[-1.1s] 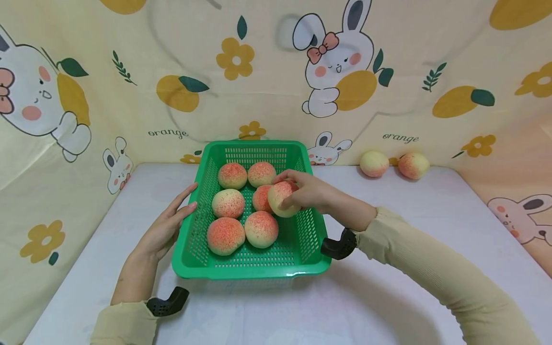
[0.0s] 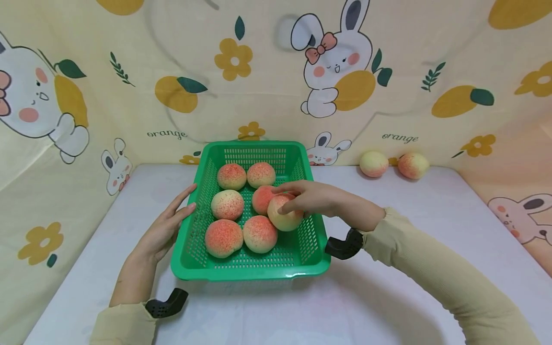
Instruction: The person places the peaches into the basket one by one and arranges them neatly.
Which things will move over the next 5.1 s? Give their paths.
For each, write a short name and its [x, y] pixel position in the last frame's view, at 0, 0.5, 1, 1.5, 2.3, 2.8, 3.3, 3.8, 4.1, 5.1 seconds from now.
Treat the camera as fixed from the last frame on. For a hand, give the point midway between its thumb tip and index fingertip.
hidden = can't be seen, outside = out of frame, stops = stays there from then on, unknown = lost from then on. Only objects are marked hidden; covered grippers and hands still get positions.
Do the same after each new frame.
right hand: [281, 202] [292, 201] [310, 190] [323, 184] [346, 180] [363, 173] [368, 168] [370, 163] [376, 158] [377, 155]

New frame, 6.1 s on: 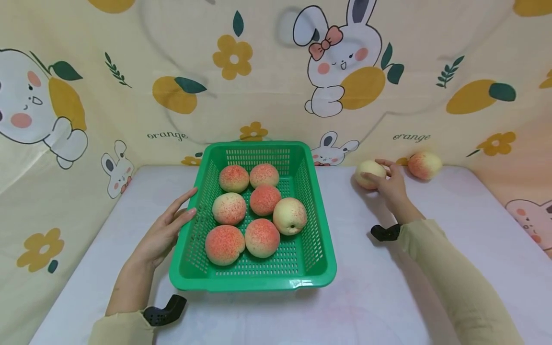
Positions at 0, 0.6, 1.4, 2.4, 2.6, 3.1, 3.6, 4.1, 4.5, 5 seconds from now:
pale yellow peach with pink blush: [370, 175] [365, 183] [349, 175] [327, 151] [318, 149] [297, 154] [283, 164] [283, 175] [283, 184] [287, 185]
right hand: [376, 167] [368, 174] [353, 166] [331, 141] [323, 139] [299, 145] [284, 157] [282, 171] [281, 175] [284, 164]

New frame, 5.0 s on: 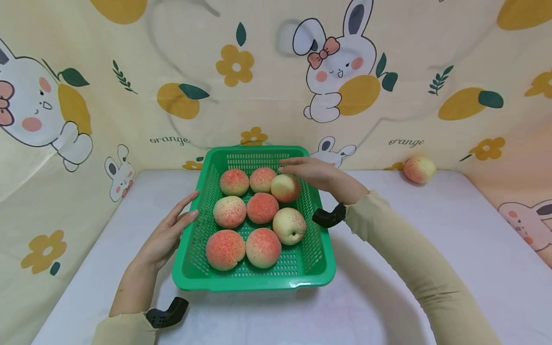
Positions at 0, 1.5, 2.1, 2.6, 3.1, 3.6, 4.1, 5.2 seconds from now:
right hand: [284, 167] [328, 158] [349, 157] [369, 158] [386, 159] [401, 160] [417, 158] [425, 160]

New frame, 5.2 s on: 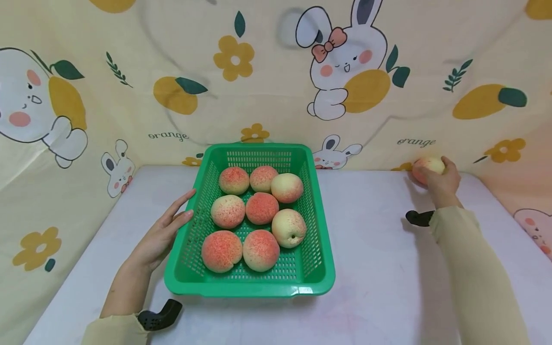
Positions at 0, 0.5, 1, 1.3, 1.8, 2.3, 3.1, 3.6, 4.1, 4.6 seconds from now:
yellow and red peach: [429, 171] [428, 173] [425, 175] [423, 175] [414, 173] [400, 172] [376, 173] [359, 176] [337, 188] [319, 201]
right hand: [436, 161] [432, 163] [429, 166] [427, 167] [418, 166] [405, 164] [381, 167] [363, 170] [342, 184] [324, 200]

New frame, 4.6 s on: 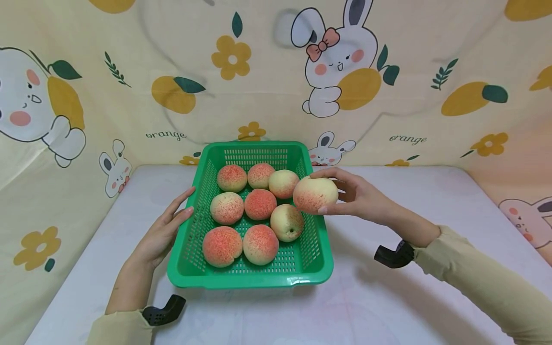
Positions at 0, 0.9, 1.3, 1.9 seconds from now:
yellow and red peach: [316, 195] [293, 231] [297, 246] [294, 252]
right hand: [321, 194] [297, 233] [300, 249] [303, 236]

